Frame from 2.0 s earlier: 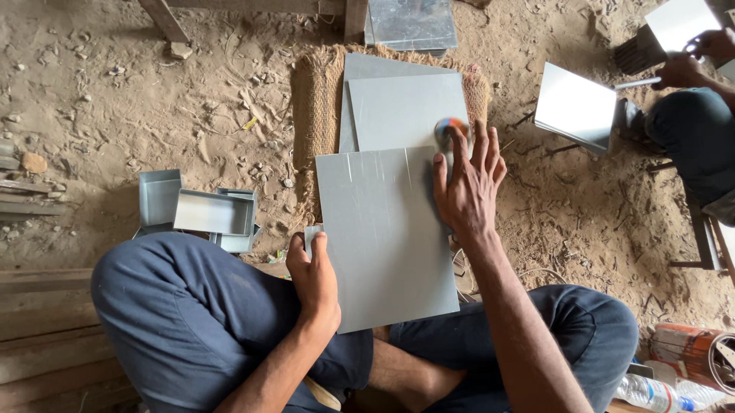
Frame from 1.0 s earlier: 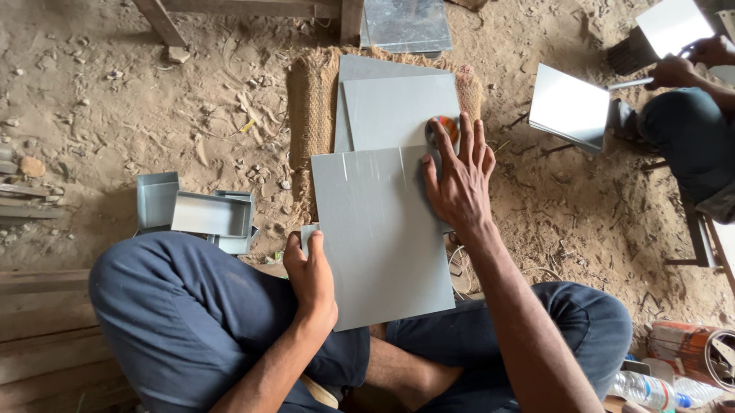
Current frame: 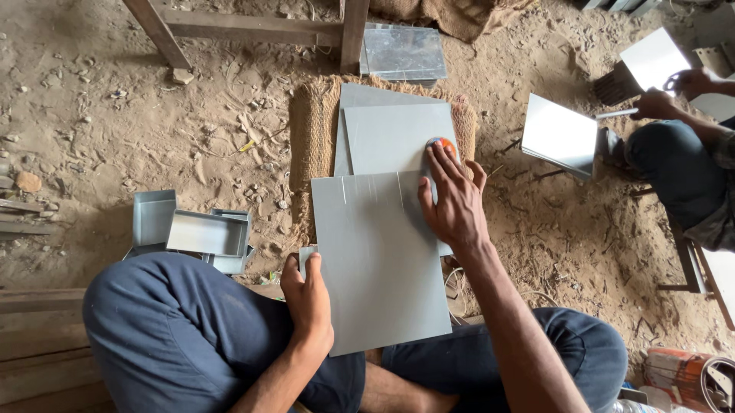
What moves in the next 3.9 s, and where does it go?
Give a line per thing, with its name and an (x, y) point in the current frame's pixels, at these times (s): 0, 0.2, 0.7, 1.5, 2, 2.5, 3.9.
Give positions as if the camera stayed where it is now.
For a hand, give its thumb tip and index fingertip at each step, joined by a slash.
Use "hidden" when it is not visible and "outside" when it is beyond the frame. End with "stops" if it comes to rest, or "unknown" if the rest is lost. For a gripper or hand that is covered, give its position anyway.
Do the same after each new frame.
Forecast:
small black abrasive disc with orange and blue label: (441, 153) (442, 136) (441, 152) (452, 127) (448, 122) (438, 118) (441, 137)
right hand: (426, 179)/(434, 147) (427, 158)/(433, 129) (427, 184)/(436, 145) (432, 153)/(444, 121) (431, 149)/(439, 116) (430, 145)/(430, 114) (444, 166)/(438, 132)

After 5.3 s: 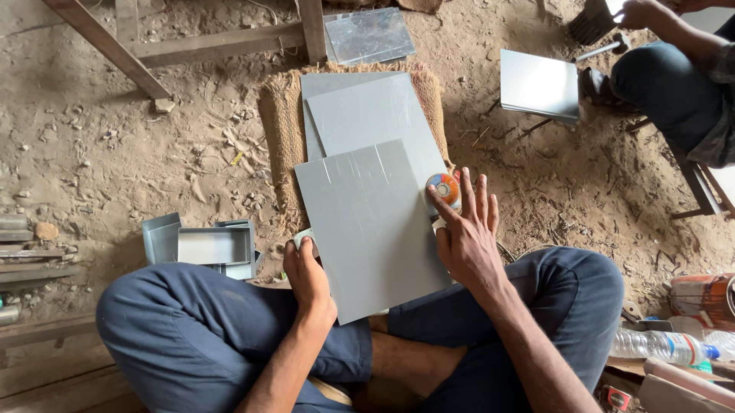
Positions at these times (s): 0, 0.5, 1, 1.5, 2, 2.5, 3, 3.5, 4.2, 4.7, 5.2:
gray metal sheet with scribed corner lines: (371, 229) (371, 232) (365, 228) (364, 224) (368, 225) (366, 227) (362, 234) (260, 190) (264, 189) stops
small square metal piece: (304, 241) (302, 241) (293, 239) (288, 237) (292, 237) (297, 235) (318, 249) (238, 242) (249, 232) stops
small black abrasive disc with orange and blue label: (442, 189) (444, 188) (439, 185) (427, 153) (416, 118) (409, 103) (408, 110) (396, 119) (379, 99) (379, 96) (374, 101)
left hand: (303, 239)/(299, 236) (297, 238)/(299, 235) (284, 238)/(283, 234) (280, 234)/(272, 236) (283, 233)/(273, 238) (286, 234)/(288, 230) (308, 235)/(322, 236) (219, 239)/(227, 230) (229, 226)/(242, 219) stops
right hand: (447, 229)/(433, 192) (448, 227)/(437, 187) (442, 227)/(432, 180) (432, 193)/(421, 149) (432, 146)/(408, 115) (434, 103)/(403, 102) (414, 144)/(399, 108) (397, 151)/(393, 108) (370, 131)/(377, 90) (375, 119)/(373, 86) (375, 127)/(368, 94)

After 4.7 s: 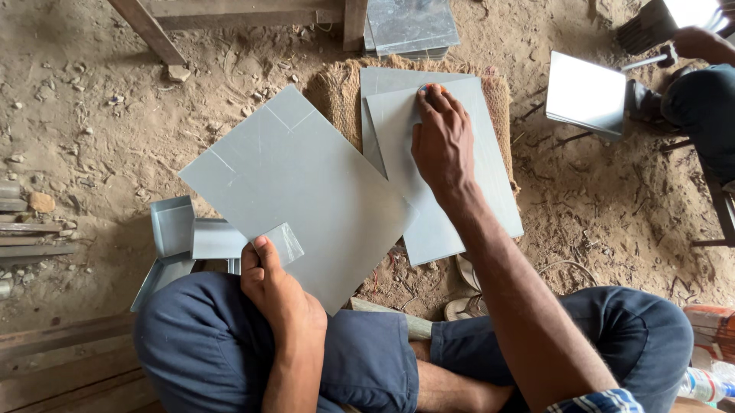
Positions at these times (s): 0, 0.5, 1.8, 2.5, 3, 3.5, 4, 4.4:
small black abrasive disc with orange and blue label: (431, 99) (427, 104) (425, 119) (428, 132) (428, 147) (432, 163) (435, 174) (437, 177)
right hand: (423, 124)/(425, 87) (424, 134)/(421, 96) (440, 151)/(416, 114) (446, 157)/(417, 129) (444, 170)/(416, 146) (445, 188)/(421, 160) (446, 197)/(426, 166) (438, 205)/(431, 171)

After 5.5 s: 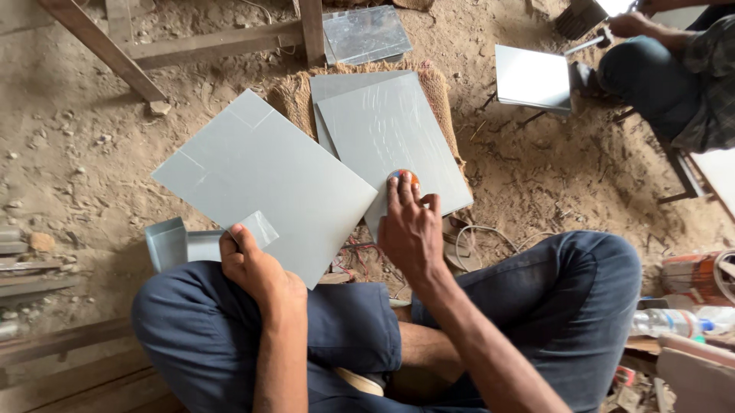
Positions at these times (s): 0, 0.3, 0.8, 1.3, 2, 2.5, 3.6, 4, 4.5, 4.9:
gray metal sheet with scribed corner lines: (269, 186) (268, 185) (267, 185) (264, 184) (275, 183) (263, 168) (373, 200) (372, 201) (361, 206) (356, 204)
small square metal piece: (256, 231) (255, 230) (255, 231) (253, 230) (259, 227) (245, 226) (327, 235) (327, 236) (317, 240) (314, 240)
small black abrasive disc with orange and blue label: (402, 184) (403, 190) (405, 197) (403, 203) (410, 213) (461, 241) (482, 219) (470, 219) (451, 155) (428, 135)
left hand: (233, 226)/(249, 220) (236, 226)/(249, 220) (232, 226)/(245, 220) (231, 225)/(244, 218) (234, 220)/(245, 212) (229, 219)/(231, 202) (312, 227)/(314, 225) (319, 225)/(327, 231) (314, 227)/(326, 228) (310, 229)/(323, 228)
right hand: (395, 214)/(400, 177) (390, 225)/(403, 185) (393, 232)/(401, 193) (401, 241)/(402, 202) (408, 244)/(402, 211) (468, 242)/(466, 229) (496, 214)/(486, 210) (484, 224)/(479, 216) (447, 169)/(447, 155) (420, 144)/(419, 132)

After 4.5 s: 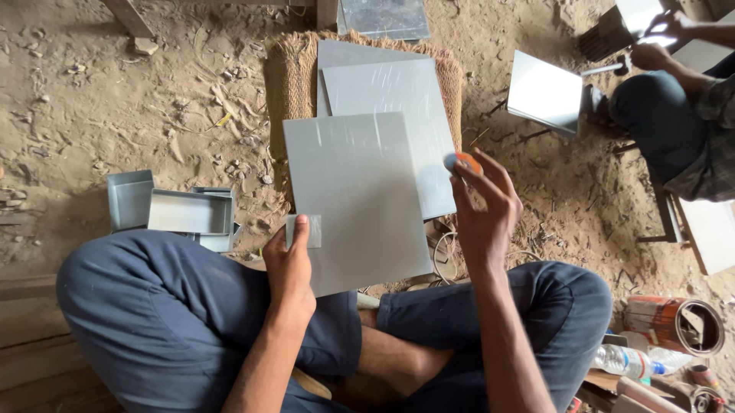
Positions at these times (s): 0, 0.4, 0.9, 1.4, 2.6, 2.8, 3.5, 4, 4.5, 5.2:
gray metal sheet with scribed corner lines: (357, 202) (352, 199) (353, 198) (349, 197) (349, 196) (351, 197) (354, 197) (358, 196) (354, 197) (341, 183)
small square metal piece: (304, 231) (302, 230) (301, 230) (301, 230) (301, 232) (304, 231) (306, 230) (307, 228) (301, 230) (264, 228)
small black abrasive disc with orange and blue label: (463, 164) (440, 137) (431, 146) (429, 131) (428, 151) (433, 159) (440, 203) (442, 223) (457, 228) (519, 236)
left hand: (303, 217)/(316, 218) (299, 218)/(313, 219) (300, 216)/(313, 219) (298, 218)/(311, 217) (299, 219)/(310, 215) (301, 218)/(314, 216) (302, 217)/(316, 215) (303, 215)/(316, 212) (295, 217)/(294, 210) (264, 211)/(268, 213)
right hand: (456, 178)/(458, 164) (431, 145)/(432, 132) (428, 155)/(426, 137) (426, 140)/(423, 127) (422, 158)/(422, 151) (426, 167)/(427, 158) (435, 212)/(438, 203) (438, 231)/(437, 213) (451, 262)/(447, 229) (519, 240)/(521, 228)

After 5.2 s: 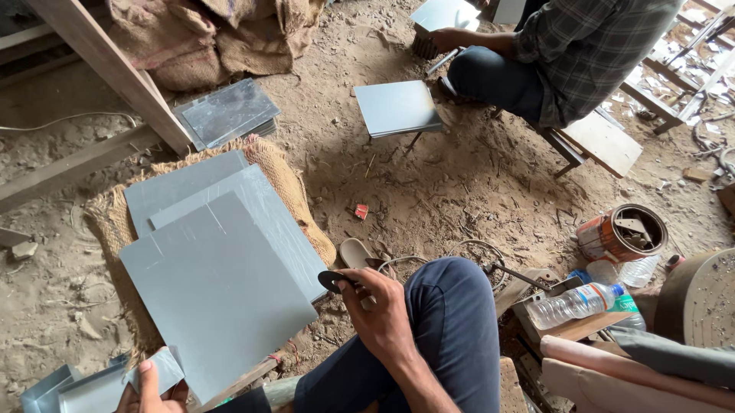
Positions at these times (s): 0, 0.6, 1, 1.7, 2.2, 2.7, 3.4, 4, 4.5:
gray metal sheet with scribed corner lines: (216, 293) (221, 266) stops
small square metal piece: (157, 372) (162, 351) (166, 356) (172, 355) (164, 349) stops
small black abrasive disc with orange and blue label: (338, 281) (291, 298) (300, 297) (304, 289) (313, 276) (325, 264) (300, 214) (326, 268) (325, 267)
left hand: (146, 358)/(162, 354) (159, 341)/(175, 335) (163, 343)/(184, 341) (167, 342)/(187, 340) (162, 337)/(183, 336) (158, 338)/(179, 334) stops
right hand: (339, 285)/(337, 273) (301, 309)/(300, 294) (293, 300)/(294, 292) (311, 292)/(314, 282) (313, 278)/(321, 271) (318, 269)/(329, 274) (295, 210)/(302, 216) (320, 267)/(332, 278) (321, 269)/(334, 283)

